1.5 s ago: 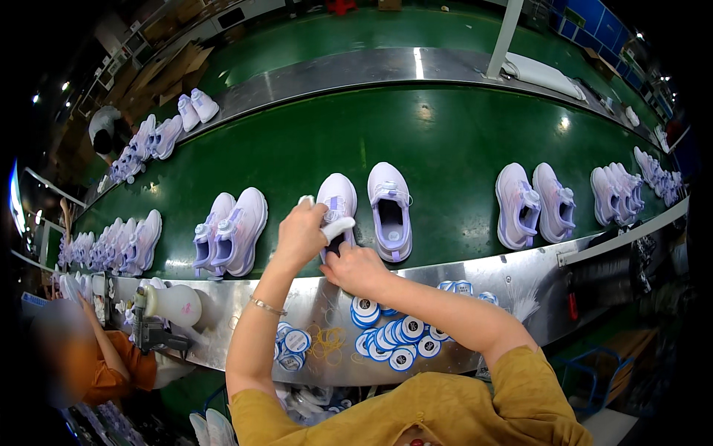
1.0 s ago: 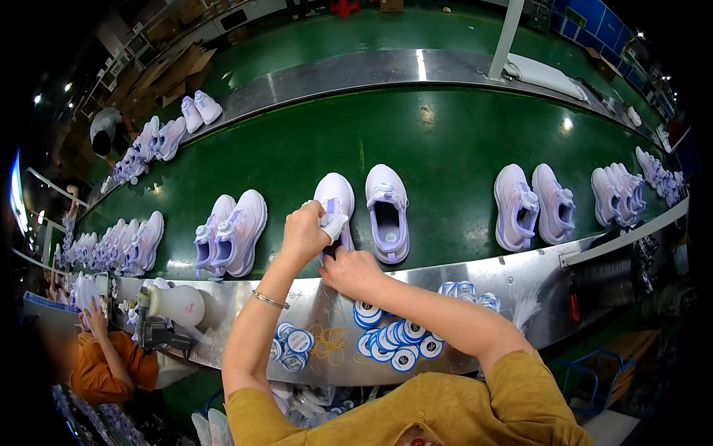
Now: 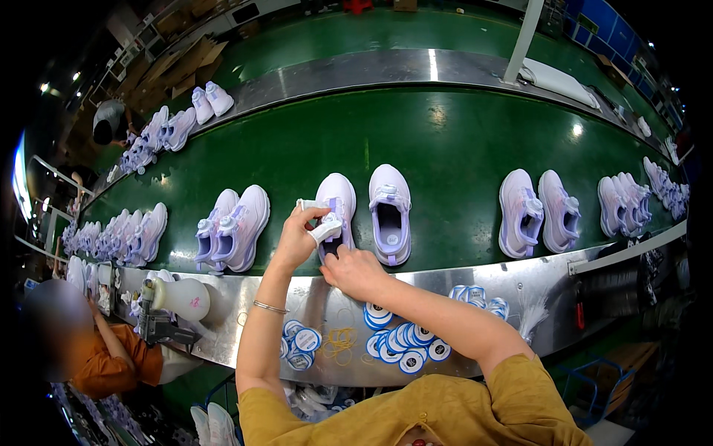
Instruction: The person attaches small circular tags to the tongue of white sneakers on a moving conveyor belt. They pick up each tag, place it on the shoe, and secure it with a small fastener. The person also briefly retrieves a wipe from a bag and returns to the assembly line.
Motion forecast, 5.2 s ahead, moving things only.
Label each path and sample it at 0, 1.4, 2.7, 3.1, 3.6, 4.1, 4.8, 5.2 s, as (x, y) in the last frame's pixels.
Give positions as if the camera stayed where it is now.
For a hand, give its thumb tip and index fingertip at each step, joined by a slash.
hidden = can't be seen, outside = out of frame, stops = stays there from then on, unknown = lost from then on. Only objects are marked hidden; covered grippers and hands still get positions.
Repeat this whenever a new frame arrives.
white and lilac sneaker: (336, 212) (432, 192) stops
white and lilac sneaker: (390, 213) (495, 210) (506, 197) (505, 194) (500, 200) (495, 199) (513, 190) (511, 192)
small white cloth wrap: (325, 231) (399, 210) (466, 209) (447, 185) (457, 179) (465, 192) stops
left hand: (332, 226)/(330, 210) (408, 203)/(394, 183) (470, 206)/(468, 197) (452, 189)/(456, 176) (464, 185)/(465, 179) (459, 192)/(464, 184) (461, 191)/(471, 183) (460, 193)/(466, 183)
right hand: (325, 271)/(337, 266) (488, 249)/(489, 242) (493, 201)/(493, 188) (470, 211)/(473, 207) (476, 218)/(476, 218) (467, 214)/(468, 214) (466, 210)/(470, 209) (464, 212)/(467, 208)

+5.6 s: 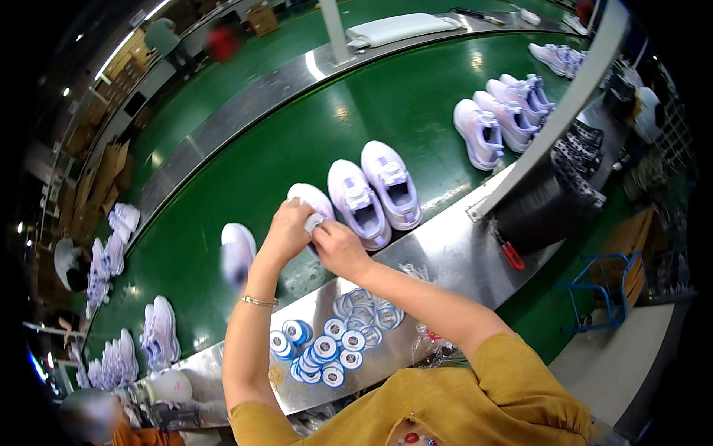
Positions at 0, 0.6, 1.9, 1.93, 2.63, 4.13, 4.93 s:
white and lilac sneaker: (237, 255) (237, 255) (237, 255) (237, 255) (237, 255) (237, 255) (222, 282)
white and lilac sneaker: (313, 214) (305, 218) (302, 229) (303, 230) (300, 240) (306, 239) (289, 246)
small white cloth wrap: (313, 222) (305, 229) (279, 241) (288, 246) (301, 261) (307, 252) (218, 286)
left hand: (311, 222)/(311, 214) (299, 226)/(300, 217) (281, 242)/(275, 228) (287, 246)/(280, 231) (301, 253)/(279, 240) (312, 243)/(291, 237) (219, 284)/(197, 279)
right hand: (317, 241)/(317, 237) (311, 246)/(311, 243) (307, 248)/(311, 244) (306, 249)/(309, 243) (277, 242)/(292, 226) (300, 244)/(299, 231) (311, 288)/(301, 274)

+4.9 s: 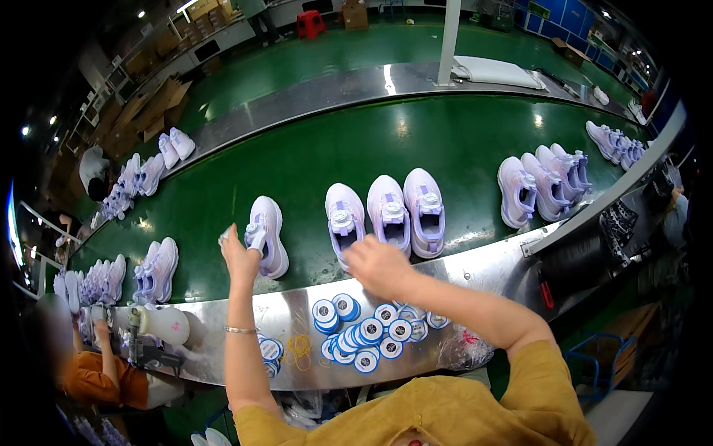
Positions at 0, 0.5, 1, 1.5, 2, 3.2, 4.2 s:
white and lilac sneaker: (266, 235) (339, 217) (442, 192) (487, 169) (565, 278) hidden hidden
white and lilac sneaker: (345, 225) (380, 210) (473, 187) (503, 159) (581, 271) hidden hidden
white and lilac sneaker: (389, 216) (389, 216) (498, 183) hidden hidden hidden hidden
white and lilac sneaker: (424, 212) (424, 212) (518, 177) hidden hidden hidden hidden
small white cloth wrap: (256, 240) hidden hidden hidden (522, 254) hidden hidden
left hand: (258, 238)/(237, 225) (334, 236)/(330, 198) (459, 203)/(440, 172) (504, 192)/(494, 169) (529, 258)/(542, 243) unknown
right hand: (354, 268)/(349, 253) (391, 254)/(383, 242) (491, 308)/(493, 301) (492, 311)/(495, 303) (542, 435)/(548, 430) unknown

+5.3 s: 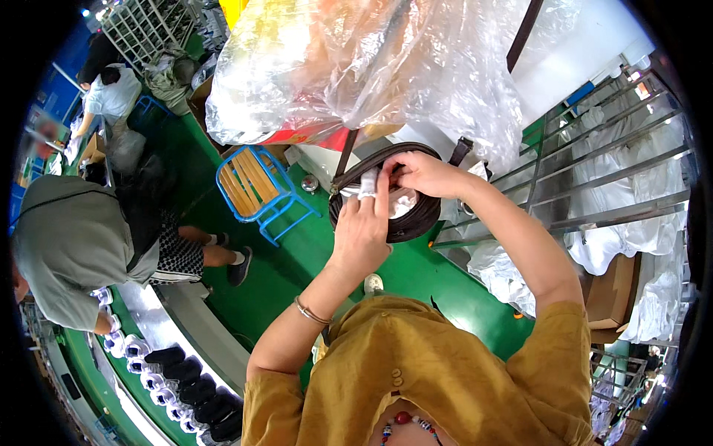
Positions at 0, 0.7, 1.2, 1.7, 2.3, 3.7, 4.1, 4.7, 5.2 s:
dark brown handbag: (388, 195) (385, 199) (354, 198) (363, 203) (392, 174) (384, 181) (329, 186) (291, 181) (327, 172)
small white cloth wrap: hidden hidden hidden hidden hidden (361, 232) (309, 242) (289, 225) (305, 208)
left hand: (378, 232)/(384, 178) (394, 232)/(394, 203) (377, 237)/(381, 208) (376, 234)/(381, 210) (371, 209)/(380, 172) (364, 220)/(345, 194) (322, 227)/(272, 192) (302, 219)/(288, 181) (308, 203)/(313, 190)
right hand: (397, 181)/(383, 179) (389, 170)/(380, 167) (362, 164)/(356, 158) (379, 186)/(375, 177) (447, 160)/(454, 154) (376, 182)/(377, 169) (351, 173)/(356, 163) (323, 211)/(319, 195) (366, 207)/(349, 191)

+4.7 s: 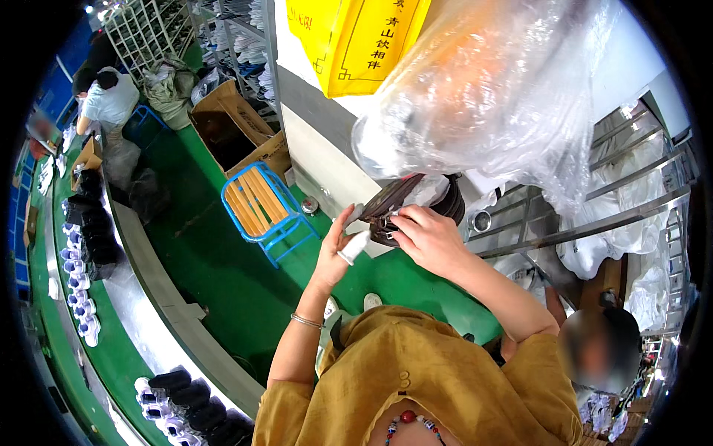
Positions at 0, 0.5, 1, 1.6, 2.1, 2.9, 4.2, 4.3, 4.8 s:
dark brown handbag: (413, 206) (417, 201) (402, 199) (386, 199) (396, 199) (400, 206) (415, 206) (428, 204) (444, 205)
small white cloth wrap: (354, 246) (365, 230) (357, 208) (477, 227) (494, 230) (494, 227) (394, 218) (383, 265) outside
left hand: (369, 240)/(351, 203) (367, 225)/(374, 213) (364, 206)/(375, 199) (470, 223)/(488, 204) (492, 222)/(500, 203) (496, 220)/(495, 212) (392, 211)/(381, 198) (385, 267)/(374, 253) outside
right hand: (401, 233)/(398, 219) (442, 229)/(432, 215) (475, 174)/(474, 168) (475, 201)/(472, 199) (496, 215)/(491, 213) (496, 220)/(501, 215) (500, 223)/(501, 212) (496, 245)/(498, 231) outside

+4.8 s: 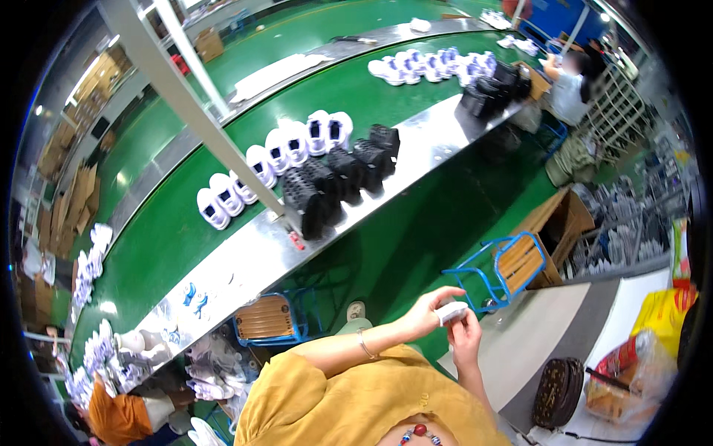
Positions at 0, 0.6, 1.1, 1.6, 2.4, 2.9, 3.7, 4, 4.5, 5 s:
white wipe: hidden (344, 275) (359, 306) (355, 308) (299, 274) (258, 258) (255, 246) stops
blue stool with wooden seat: (269, 319) (269, 319) (257, 336) (260, 344) (256, 359) hidden hidden hidden hidden hidden
small white cloth wrap: (450, 312) (268, 305) (264, 354) (259, 364) (255, 354) hidden hidden (192, 337) (191, 339) (227, 257)
left hand: (455, 310)/(463, 295) (269, 301)/(271, 296) (259, 353)/(260, 359) (252, 363)/(257, 355) (253, 355)/(250, 357) (226, 338)/(225, 331) (211, 334)/(209, 331) (192, 333)/(194, 333) (195, 334)/(195, 328) (184, 299)/(185, 294)
right hand: (456, 316)/(453, 308) (304, 264)/(307, 261) (311, 318)/(309, 316) (309, 323)/(308, 322) (242, 280)/(245, 281) (209, 252)/(210, 251) (214, 241)/(212, 238) (191, 305)/(186, 299) (186, 334)/(189, 336) (222, 251)/(226, 251)

